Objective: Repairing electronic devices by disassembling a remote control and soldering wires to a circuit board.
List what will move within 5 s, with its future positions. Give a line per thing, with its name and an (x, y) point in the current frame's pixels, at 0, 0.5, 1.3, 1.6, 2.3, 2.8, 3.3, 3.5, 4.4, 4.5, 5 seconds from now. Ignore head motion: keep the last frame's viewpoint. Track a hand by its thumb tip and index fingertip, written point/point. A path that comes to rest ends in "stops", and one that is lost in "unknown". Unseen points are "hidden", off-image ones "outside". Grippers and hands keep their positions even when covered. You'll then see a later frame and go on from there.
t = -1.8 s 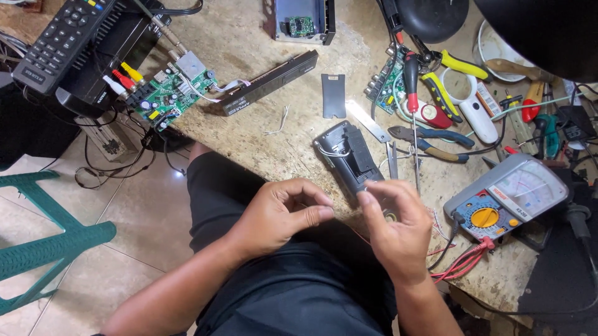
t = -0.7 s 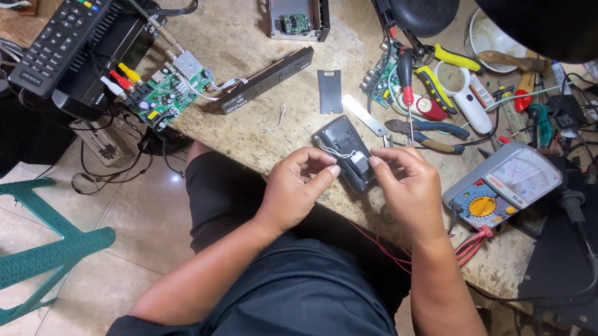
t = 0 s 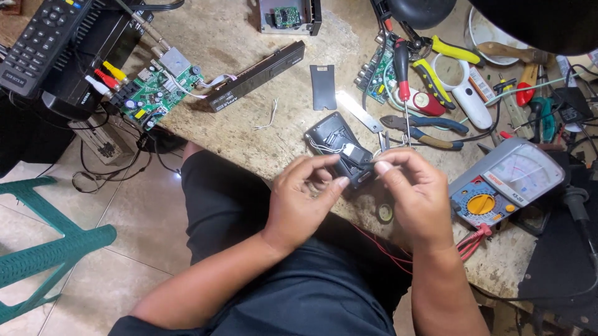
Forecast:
flat black battery with white wires: (357, 155) (352, 154) (351, 157) (348, 156) (349, 155) (345, 155) hidden hidden hidden (352, 157) (355, 152)
left hand: (346, 181)/(337, 158) (334, 151)/(336, 143) (331, 145)/(335, 142) (332, 146)/(334, 142) (333, 145)/(331, 142) (332, 145)/(329, 145) (329, 145)/(328, 143) (326, 142)/(328, 144) (327, 143)/(331, 141) (328, 145)/(331, 141) (333, 143)/(340, 132)
right hand: (380, 165)/(376, 165) (359, 149)/(357, 151) (357, 142)/(352, 146) (353, 143)/(353, 145) (346, 146)/(354, 144) (342, 169)/(339, 155) (339, 169)/(337, 151) (337, 170)/(336, 150) (338, 173)/(337, 152) (344, 174)/(351, 140) (352, 162)/(363, 145)

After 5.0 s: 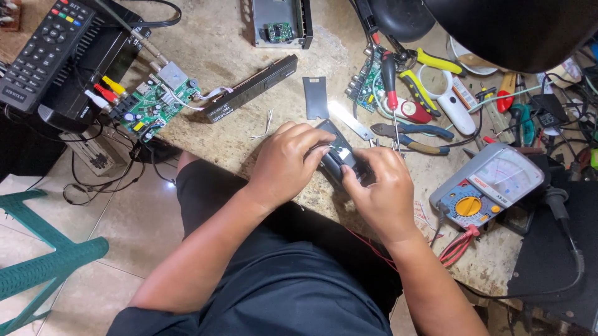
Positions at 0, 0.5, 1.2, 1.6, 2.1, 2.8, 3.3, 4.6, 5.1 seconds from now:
left hand: (326, 149)/(333, 139) (328, 152)/(330, 150) (328, 152)/(337, 148) (325, 154)/(326, 150) (326, 157)/(327, 147) (321, 150)/(327, 144) (319, 159)/(321, 157) stops
right hand: (344, 168)/(355, 151) (363, 165)/(366, 146) (359, 175)/(369, 161) (360, 171)/(368, 165) (354, 174)/(354, 172) (346, 173)/(347, 164) (344, 172)/(346, 162) stops

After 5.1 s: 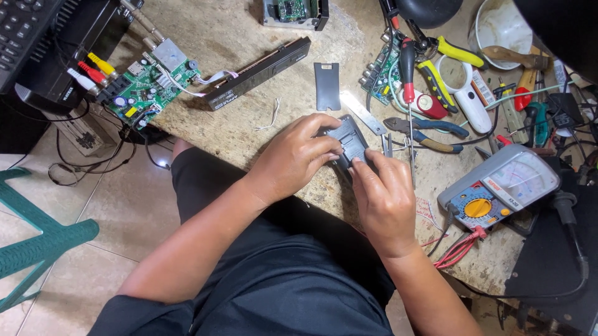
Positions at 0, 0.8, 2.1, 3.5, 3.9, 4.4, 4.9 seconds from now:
black handheld device casing: (348, 149) (348, 149) (355, 147) (365, 151) (370, 159) (365, 154) (363, 155)
flat black battery with white wires: (353, 149) (353, 149) (365, 145) (371, 144) (380, 147) (375, 146) (378, 150)
left hand: (337, 154)/(335, 152) (337, 151)/(341, 147) (338, 156)/(354, 133) (348, 158)/(361, 131) (362, 161)/(370, 131) (356, 167)/(360, 127) (356, 158)/(351, 104)
right hand: (354, 169)/(356, 159) (354, 170)/(355, 160) (361, 183)/(390, 148) (372, 185)/(389, 148) (384, 182)/(387, 153) (381, 184)/(380, 159) (383, 195)/(385, 174)

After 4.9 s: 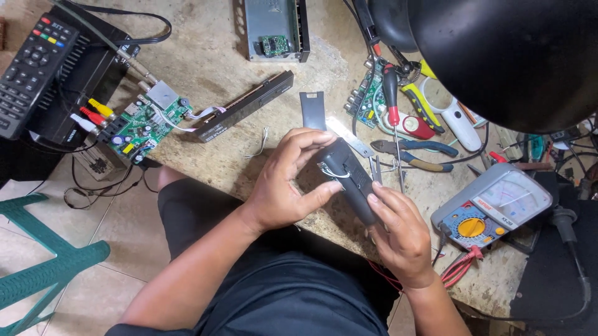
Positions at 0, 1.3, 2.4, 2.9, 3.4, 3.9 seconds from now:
black handheld device casing: (351, 179) (346, 209) (324, 222) (324, 221) (332, 212) (353, 212)
flat black battery with white wires: (361, 177) (357, 208) (329, 219) (328, 218) (341, 207) hidden
left hand: (337, 186)/(329, 137) (337, 195)/(338, 170) (341, 225)/(323, 178) (337, 223)/(317, 186) (345, 222)/(327, 175) (358, 238)/(341, 171)
right hand: (371, 219)/(371, 199) (335, 248)/(358, 229) (323, 264)/(329, 255) (321, 263)/(331, 255) (333, 255)/(345, 243) (343, 249)/(368, 231)

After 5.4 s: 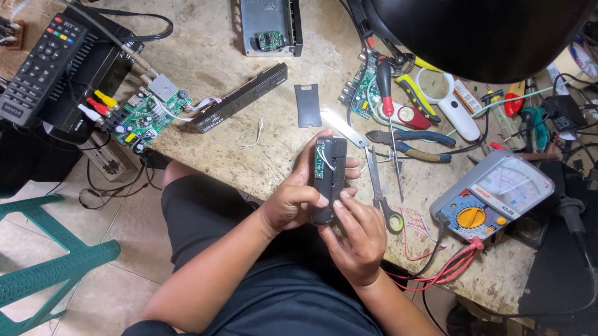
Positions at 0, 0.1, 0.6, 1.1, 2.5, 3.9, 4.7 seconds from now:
black handheld device casing: (328, 178) (328, 178) (328, 178) (326, 178) (328, 175) (332, 189) (332, 191)
left hand: (322, 204)/(331, 134) (322, 201)/(331, 136) (331, 200)/(336, 138) (332, 179)/(329, 133) (336, 160)/(327, 129) (331, 173)/(335, 153) (323, 163)/(327, 139)
right hand: (324, 214)/(337, 204) (324, 216)/(336, 205) (323, 218)/(333, 207) (326, 215)/(336, 203) (330, 212)/(341, 196) (346, 213)/(340, 200) (348, 217)/(341, 198)

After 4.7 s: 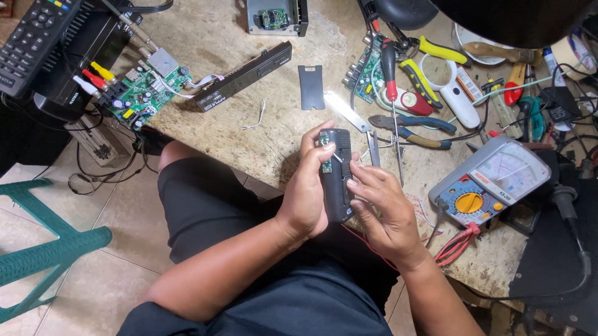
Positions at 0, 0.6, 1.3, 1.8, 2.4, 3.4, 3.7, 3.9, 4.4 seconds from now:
black handheld device casing: (336, 175) (347, 178) (349, 183) (351, 183) (349, 184) (351, 184) (344, 183) (342, 167) (337, 160)
flat black battery with white wires: (347, 175) (354, 181) (357, 185) (358, 185) (355, 186) (355, 187) (351, 186) (349, 171) (345, 165)
left hand: (329, 145)/(332, 123) (352, 172)/(355, 127) (355, 167)/(355, 135) (349, 163)/(350, 137) (346, 160)/(350, 138) (342, 182)/(356, 141) (331, 163)/(346, 137) (320, 145)/(333, 120) (326, 141)/(326, 115)
right hand: (352, 201)/(345, 182) (356, 215)/(354, 193) (357, 216)/(357, 197) (354, 218)/(361, 192) (350, 219)/(355, 195) (347, 220)/(351, 194) (341, 221)/(346, 179) (344, 197)/(349, 161) (341, 189)/(342, 155)

